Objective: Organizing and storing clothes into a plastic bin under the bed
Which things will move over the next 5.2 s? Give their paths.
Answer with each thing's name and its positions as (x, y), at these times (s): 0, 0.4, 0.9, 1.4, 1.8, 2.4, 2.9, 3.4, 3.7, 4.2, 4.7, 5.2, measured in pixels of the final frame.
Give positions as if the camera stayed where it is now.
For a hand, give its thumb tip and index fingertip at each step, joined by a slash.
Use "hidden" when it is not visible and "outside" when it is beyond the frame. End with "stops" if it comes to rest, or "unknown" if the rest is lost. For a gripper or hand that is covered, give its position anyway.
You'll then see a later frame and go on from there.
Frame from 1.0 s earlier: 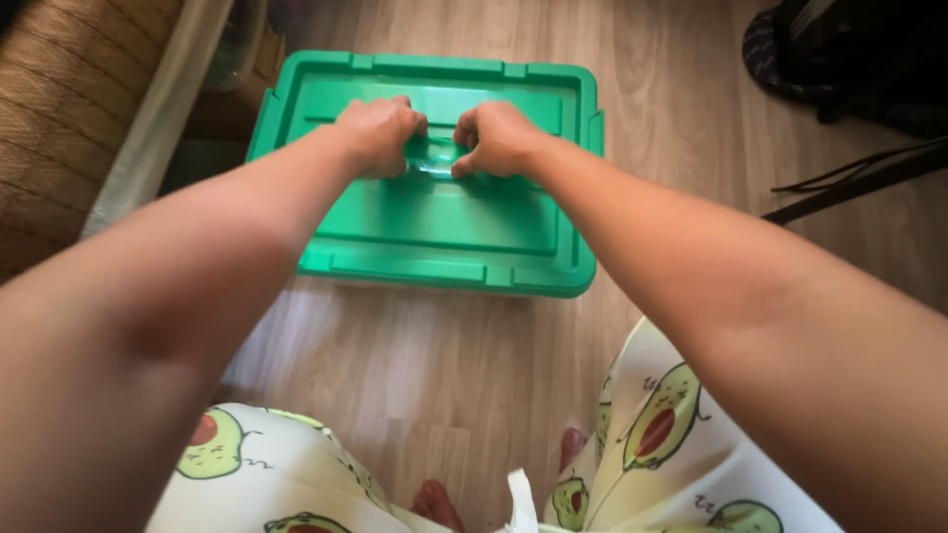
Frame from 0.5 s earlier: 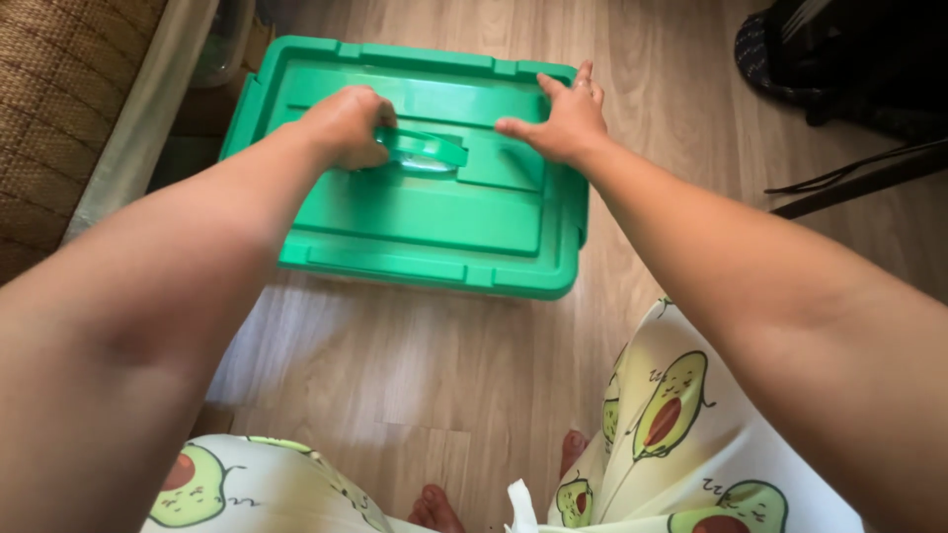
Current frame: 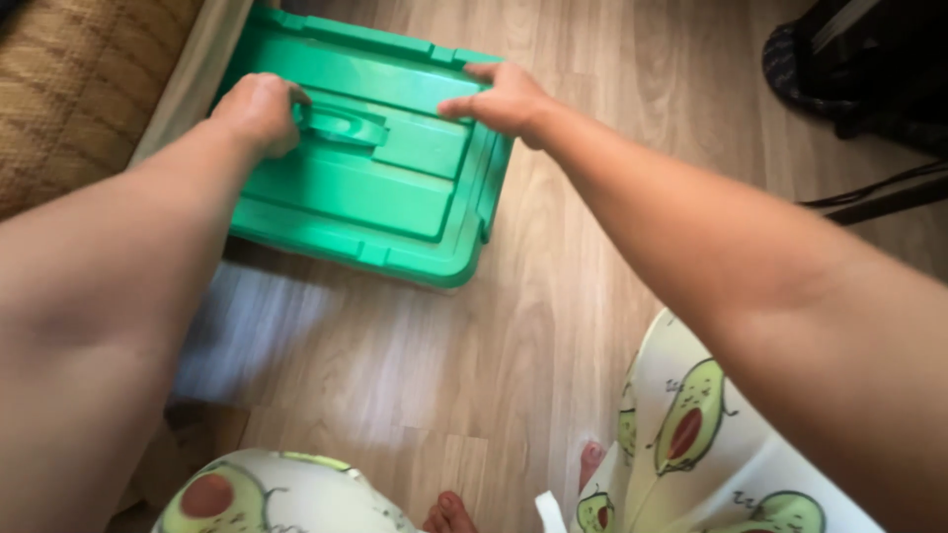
plastic storage bin with green lid: (348, 144) (352, 161) (290, 223) (286, 219) (298, 216) (291, 228) (324, 201) (325, 210) (337, 230) (329, 219) (314, 190) (289, 199)
left hand: (287, 127)/(311, 103) (322, 178)/(293, 135) (463, 193)/(420, 129) (474, 190)/(453, 133) (462, 139)/(422, 125) (482, 143)/(431, 135) (500, 84)/(451, 94) (475, 102)/(434, 94) (482, 101)/(441, 100) (479, 109)/(439, 104) (464, 86)/(444, 86) (406, 98)/(391, 79)
right hand: (443, 106)/(473, 63) (479, 126)/(502, 65) (458, 150)/(454, 119) (440, 118)/(443, 128) (429, 188)/(459, 131) (456, 212)/(459, 154) (488, 121)/(495, 99) (474, 124)/(489, 98) (488, 125)/(492, 94) (489, 131)/(501, 104) (480, 111)/(498, 89) (436, 106)/(448, 86)

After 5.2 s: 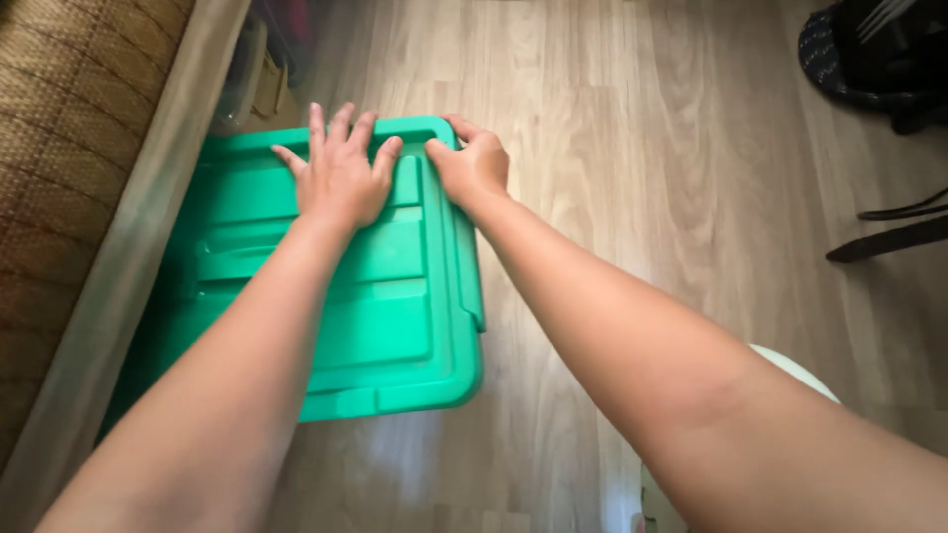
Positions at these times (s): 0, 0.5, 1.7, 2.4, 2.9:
plastic storage bin with green lid: (270, 266) (227, 296) (195, 280) (184, 299) (168, 307)
left hand: (395, 140)/(377, 119) (356, 214)/(320, 171) (304, 304)/(296, 270) (246, 309)/(238, 289) (225, 313)/(209, 300)
right hand: (431, 144)/(444, 119) (362, 173)/(378, 149) (331, 250)/(332, 217) (414, 274)/(361, 251) (386, 289)/(350, 259)

